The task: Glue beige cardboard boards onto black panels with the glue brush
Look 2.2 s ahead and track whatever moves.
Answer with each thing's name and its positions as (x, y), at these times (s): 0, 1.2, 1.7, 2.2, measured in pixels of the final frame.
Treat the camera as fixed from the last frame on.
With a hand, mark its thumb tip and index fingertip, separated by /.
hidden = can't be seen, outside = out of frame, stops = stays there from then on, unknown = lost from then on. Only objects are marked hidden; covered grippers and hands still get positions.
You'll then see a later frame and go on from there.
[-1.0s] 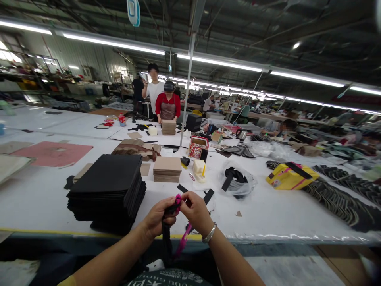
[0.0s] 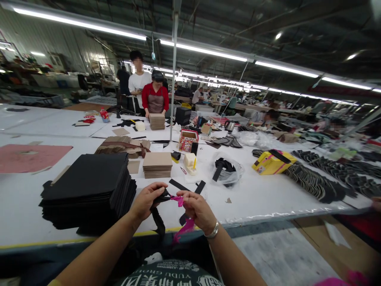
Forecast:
knotted pink and black fabric strip: (174, 199) outside outside outside
left hand: (165, 190)/(166, 186) (218, 192)/(218, 193) (257, 200)/(262, 202) (271, 218)/(271, 218)

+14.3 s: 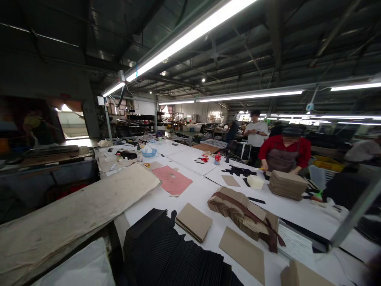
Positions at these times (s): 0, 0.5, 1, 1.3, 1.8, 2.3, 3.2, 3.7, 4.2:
stack of black panels: (173, 261) (173, 261) (173, 261) (183, 283) (180, 276) (180, 276) (178, 274) stops

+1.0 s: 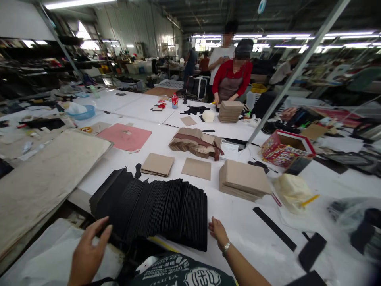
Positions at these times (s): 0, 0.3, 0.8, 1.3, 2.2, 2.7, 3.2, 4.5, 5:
stack of black panels: (152, 208) (154, 207) (149, 206) (149, 206) (146, 206) stops
right hand: (212, 214)/(209, 218) (207, 208)/(200, 216) (190, 206)/(188, 211) (194, 206)/(189, 207) (190, 205)/(186, 207) (188, 204)/(185, 205) (188, 202)/(185, 205) (187, 200)/(185, 201) (185, 200)/(184, 201)

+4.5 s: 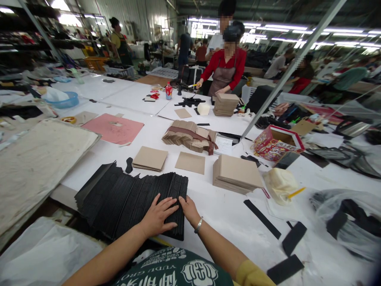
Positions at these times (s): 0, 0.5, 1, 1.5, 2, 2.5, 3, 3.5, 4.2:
right hand: (180, 195)/(177, 196) (178, 196)/(177, 196) (180, 196)/(178, 198) (179, 195)/(178, 196) (178, 195)/(177, 197) (177, 195)/(177, 196) (177, 195)/(177, 195) (175, 195)/(178, 193) (176, 191)/(176, 188)

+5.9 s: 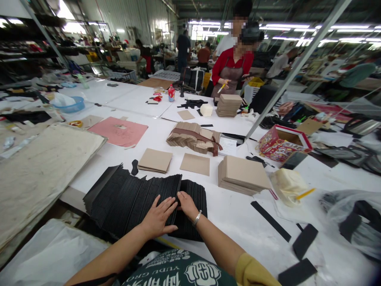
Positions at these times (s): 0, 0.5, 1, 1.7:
stack of black panels: (141, 203) (141, 204) (137, 205) (124, 203)
left hand: (175, 228)/(178, 203) (172, 216)/(176, 200) (171, 213)/(174, 200) (75, 224)/(77, 215)
right hand: (178, 193)/(177, 198) (176, 195)/(175, 192) (177, 198)/(175, 193) (147, 196)/(149, 192)

